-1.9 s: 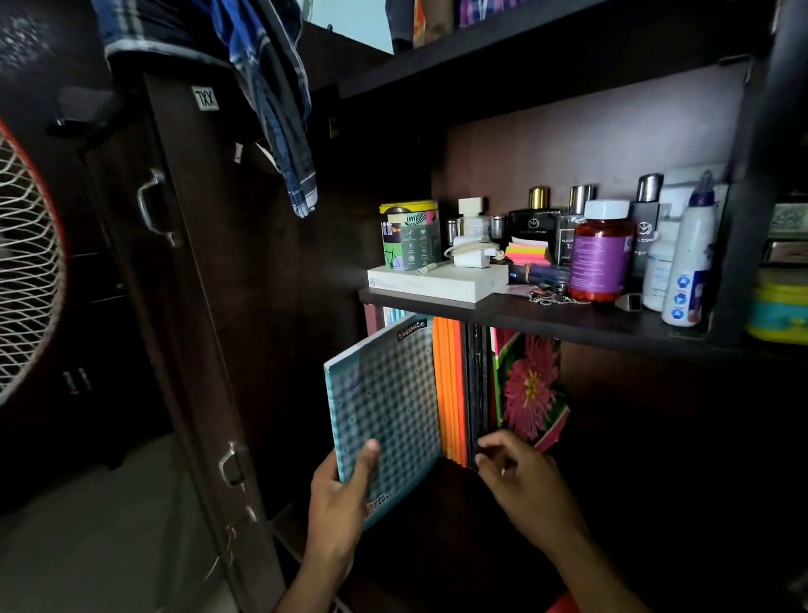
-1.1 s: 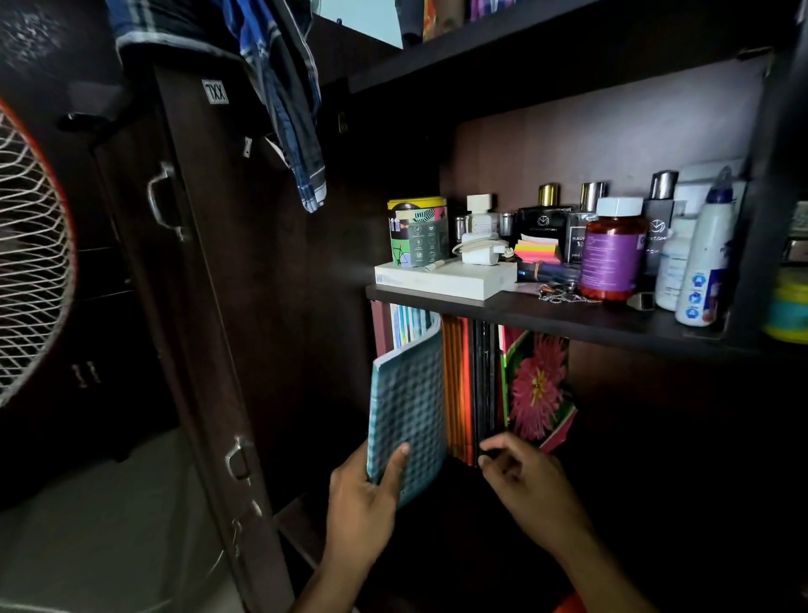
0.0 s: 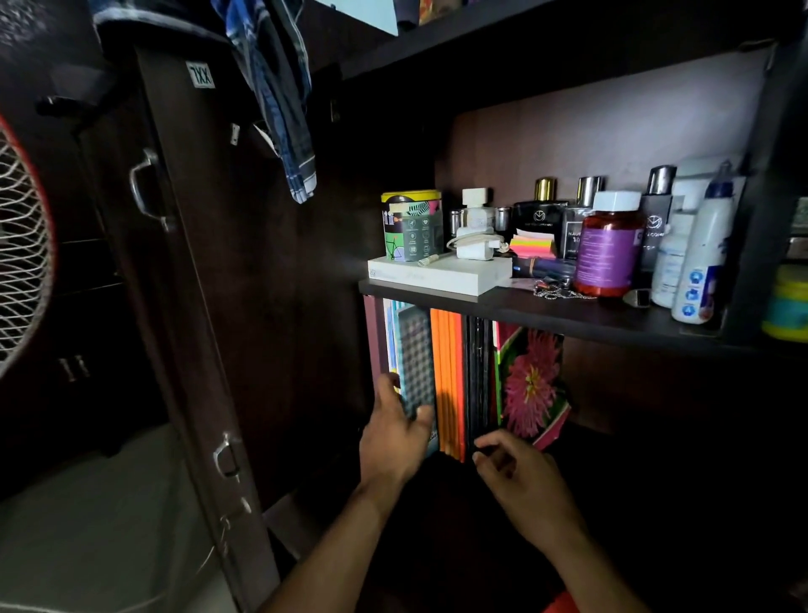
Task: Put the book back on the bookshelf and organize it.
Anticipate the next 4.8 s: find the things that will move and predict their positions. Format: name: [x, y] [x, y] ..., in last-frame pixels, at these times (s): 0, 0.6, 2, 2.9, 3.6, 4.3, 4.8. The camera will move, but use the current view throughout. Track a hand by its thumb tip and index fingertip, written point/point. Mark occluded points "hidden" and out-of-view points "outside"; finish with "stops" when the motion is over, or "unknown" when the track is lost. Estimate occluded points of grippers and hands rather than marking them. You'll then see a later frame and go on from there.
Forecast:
blue checkered notebook: [418, 373] [421, 356] [425, 377] stops
red hardcover book: [563, 604] [563, 604] outside [728, 519] outside outside outside
left hand: [429, 403]/[404, 386] [427, 399]/[423, 386] [527, 605]/[509, 573] [745, 598]/[643, 496] outside outside/[771, 482] outside
right hand: [473, 457]/[470, 450] [467, 462]/[465, 454] [548, 575]/[556, 545] outside outside outside outside

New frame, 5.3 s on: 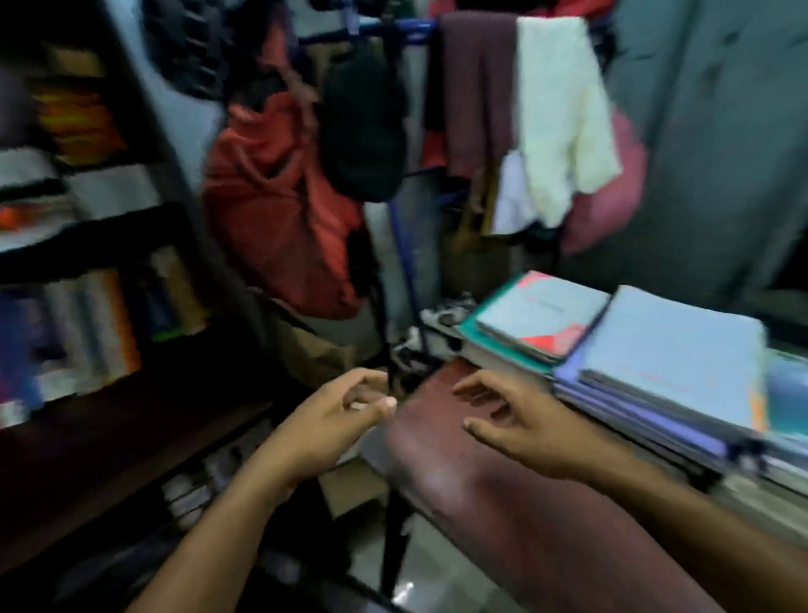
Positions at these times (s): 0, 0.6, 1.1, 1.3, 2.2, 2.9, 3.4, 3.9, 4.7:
white AKIRA booklet: [543, 313] [543, 313] [529, 312] [526, 317] [440, 393] [353, 443] outside outside outside
teal notebook: [486, 332] [486, 332] [485, 339] [476, 343] [408, 430] [347, 456] outside outside outside
pink papergrid notebook: hidden hidden hidden hidden [486, 434] [483, 370] [483, 370] hidden hidden
left hand: [399, 401]/[395, 383] [477, 397]/[464, 360] [464, 377]/[445, 364] [461, 362]/[440, 359] [395, 403]/[377, 389] [317, 446]/[321, 439] outside outside outside
right hand: [463, 424]/[454, 396] [559, 276]/[589, 282] [523, 288]/[550, 313] [516, 294]/[545, 318] [451, 340]/[482, 352] [396, 392]/[416, 380] [72, 562]/[84, 475] outside outside

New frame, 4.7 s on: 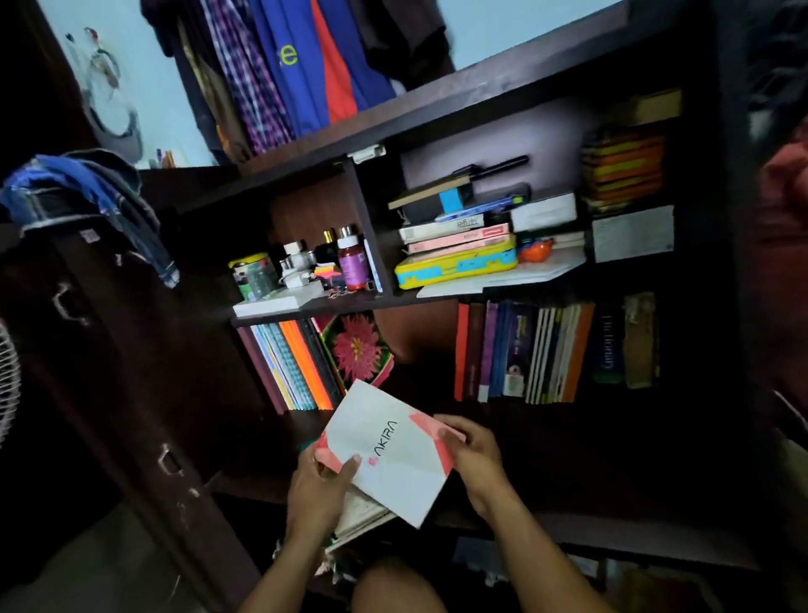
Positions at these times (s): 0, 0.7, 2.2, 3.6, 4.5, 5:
white AKIRA booklet: [388, 451] [411, 376] [456, 344] stops
white booklet with tree picture: [360, 516] [360, 516] [391, 387] [453, 345] stops
black dictionary with yellow emblem: hidden hidden [374, 480] [369, 465] [414, 344] [449, 345]
left hand: [363, 458]/[330, 445] [401, 374]/[399, 372] [386, 428]/[369, 417] [355, 430]/[342, 423] [411, 372]/[417, 366] [452, 350]/[466, 342]
right hand: [440, 436]/[431, 427] [426, 415]/[440, 418] [414, 393]/[423, 398] [390, 451]/[421, 449] [424, 409]/[414, 381] [430, 408]/[430, 411]

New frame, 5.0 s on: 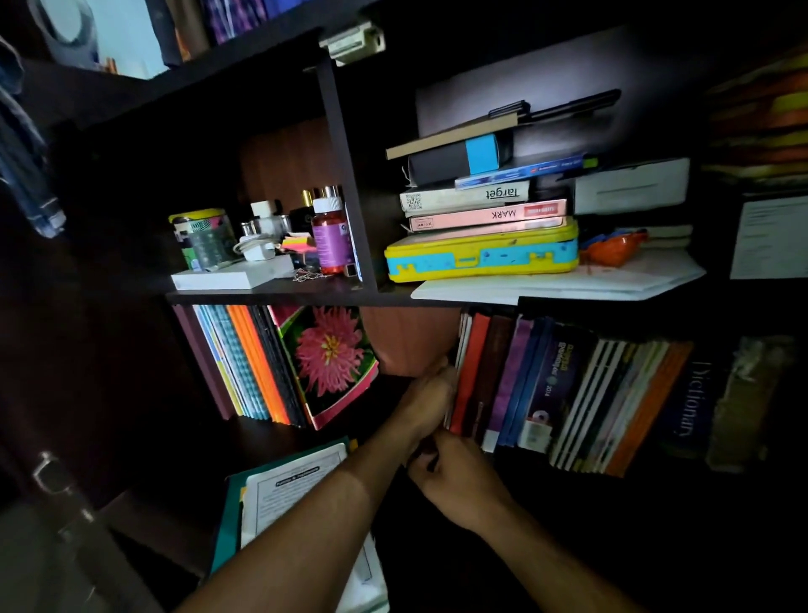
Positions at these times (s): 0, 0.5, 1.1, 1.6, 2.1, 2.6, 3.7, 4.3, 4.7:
coverless white printed book: [303, 518] [300, 554] [356, 424] [410, 357] [450, 356] [445, 366] stops
black and yellow paperback: hidden hidden [301, 573] [301, 573] [301, 573] [306, 554] [365, 413] [440, 361] [440, 369]
left hand: [454, 374]/[476, 365] [275, 515]/[253, 514] [398, 414]/[367, 397] [408, 370]/[403, 334] [448, 359]/[459, 343] [297, 513]/[270, 489] [378, 405]/[327, 365] [439, 366]/[437, 346] [402, 403]/[405, 383]
right hand: [412, 458]/[413, 458] [338, 536]/[386, 523] [381, 447]/[395, 451] [405, 456]/[404, 425] [415, 457]/[412, 442] [350, 528]/[393, 516] [406, 433]/[397, 413] [423, 452]/[412, 426] [404, 464]/[404, 448]

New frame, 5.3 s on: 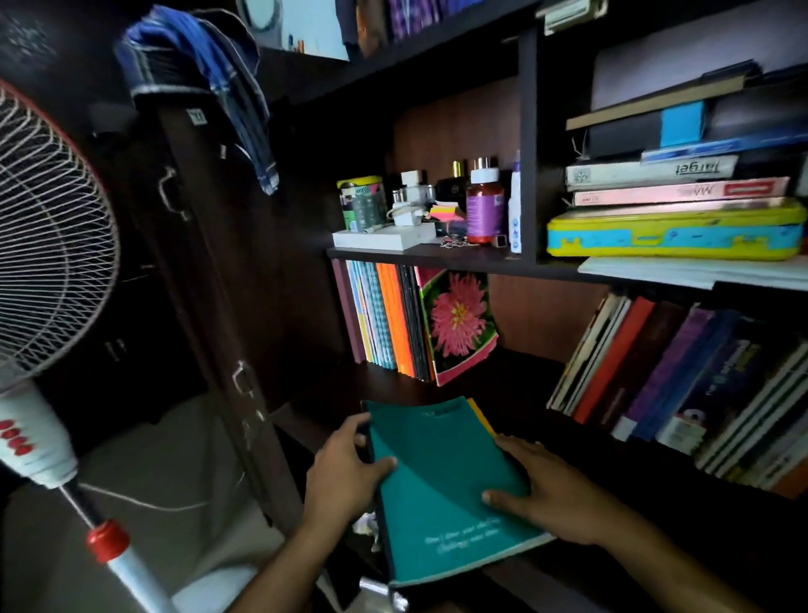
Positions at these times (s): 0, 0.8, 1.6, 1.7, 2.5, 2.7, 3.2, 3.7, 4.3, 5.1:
teal notebook: [448, 487] [326, 343] [364, 335] [378, 336] [428, 318] [430, 315] [417, 318] stops
yellow papergrid notebook: [484, 420] [484, 420] [484, 420] [484, 420] [484, 420] [484, 420] [484, 420] [477, 528] [446, 521] [375, 346]
pink flower cover notebook: [460, 321] [460, 321] [489, 317] [490, 319] [462, 321] [463, 321] [454, 319] [455, 328] [455, 328] [446, 320]
left hand: [397, 460]/[374, 409] [329, 376]/[315, 350] [366, 373]/[358, 363] [375, 378]/[367, 364] [418, 336]/[415, 332] [420, 322]/[417, 331] [419, 418]/[417, 408] [442, 461]/[418, 428] [399, 484]/[372, 463] [365, 389]/[347, 366]
right hand: [482, 488]/[486, 429] [448, 417]/[459, 393] [476, 357]/[487, 347] [475, 357]/[487, 346] [455, 360]/[471, 330] [450, 357]/[466, 332] [437, 371]/[459, 334] [465, 461]/[470, 426] [470, 461]/[482, 434] [421, 375]/[468, 350]

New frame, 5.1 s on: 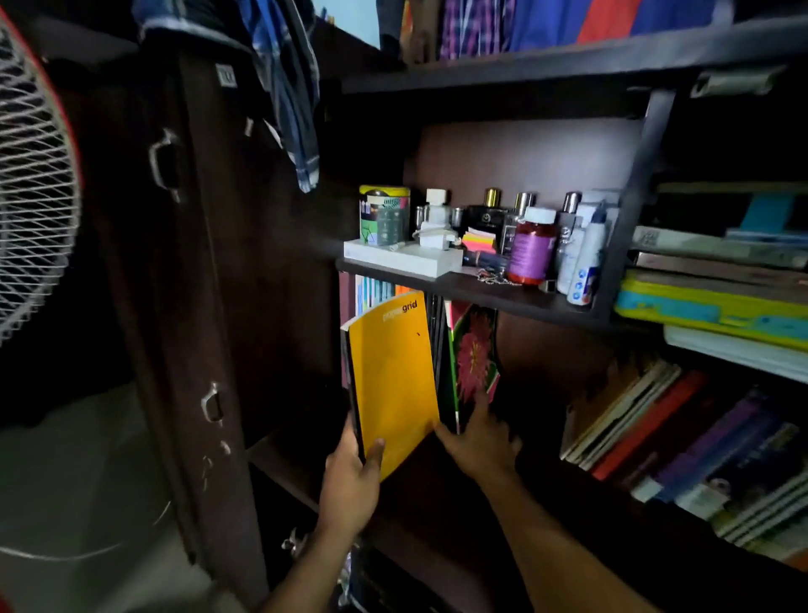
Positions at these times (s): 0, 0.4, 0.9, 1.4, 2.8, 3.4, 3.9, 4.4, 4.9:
yellow papergrid notebook: [394, 382] [427, 390] [437, 374] [438, 349] [435, 329] [435, 338] stops
pink flower cover notebook: [473, 359] [522, 365] [505, 358] [478, 354] [465, 347] [464, 349] stops
left hand: [384, 434]/[355, 401] [404, 447]/[374, 406] [438, 414]/[430, 421] [436, 397]/[424, 381] [430, 390]/[424, 324] [423, 356]/[386, 323] [404, 349]/[368, 326] [435, 365]/[428, 330] [449, 383]/[437, 338]
right hand: [434, 415]/[480, 388] [486, 401]/[510, 378] [478, 395]/[501, 370] [441, 396]/[472, 357] [440, 389]/[458, 359] [427, 398]/[462, 352] [423, 405]/[462, 356] [455, 407]/[464, 363] [475, 364]/[483, 361]

